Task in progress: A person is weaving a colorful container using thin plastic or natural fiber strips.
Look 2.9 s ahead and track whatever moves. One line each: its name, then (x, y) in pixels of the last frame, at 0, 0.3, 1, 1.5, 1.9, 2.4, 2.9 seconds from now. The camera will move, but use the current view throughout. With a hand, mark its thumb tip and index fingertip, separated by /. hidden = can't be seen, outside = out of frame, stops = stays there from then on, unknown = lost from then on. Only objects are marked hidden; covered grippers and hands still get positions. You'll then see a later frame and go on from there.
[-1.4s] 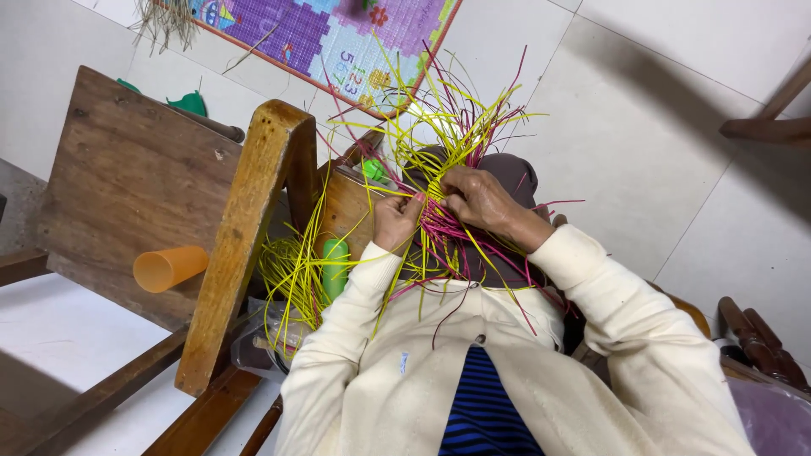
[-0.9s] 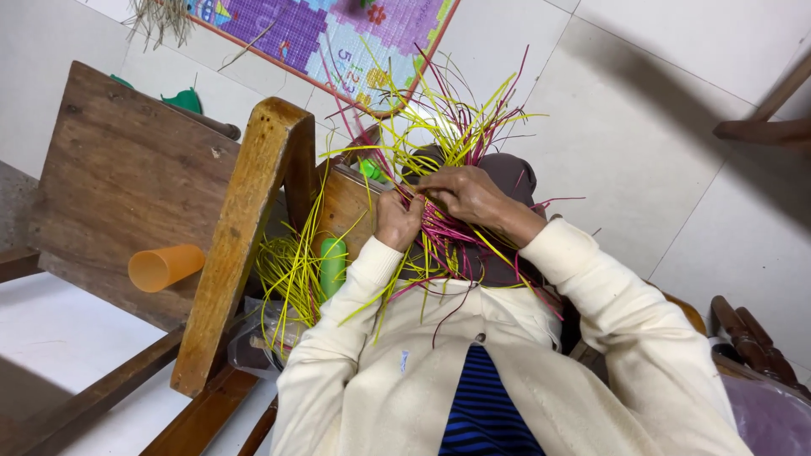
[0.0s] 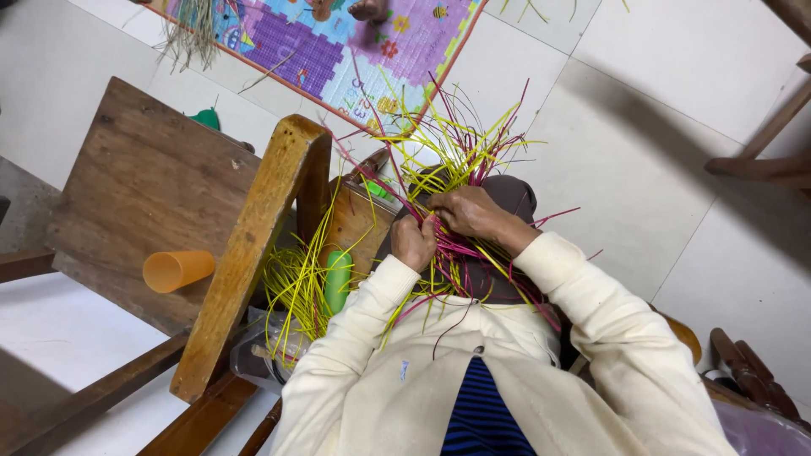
yellow and magenta partly woven basket: (454, 213) (451, 206) (453, 206) (454, 202) (449, 200) (442, 185) (428, 166)
left hand: (427, 217)/(420, 233) (429, 218)/(420, 237) (447, 210)/(435, 222) (438, 198)/(439, 211) (432, 197)/(432, 207) (425, 183)/(428, 195) (414, 173)/(415, 181)
right hand: (442, 210)/(431, 208) (441, 208)/(433, 205) (452, 215)/(470, 218) (452, 222)/(465, 223) (451, 222)/(463, 221) (445, 209)/(460, 209) (465, 198)/(448, 179)

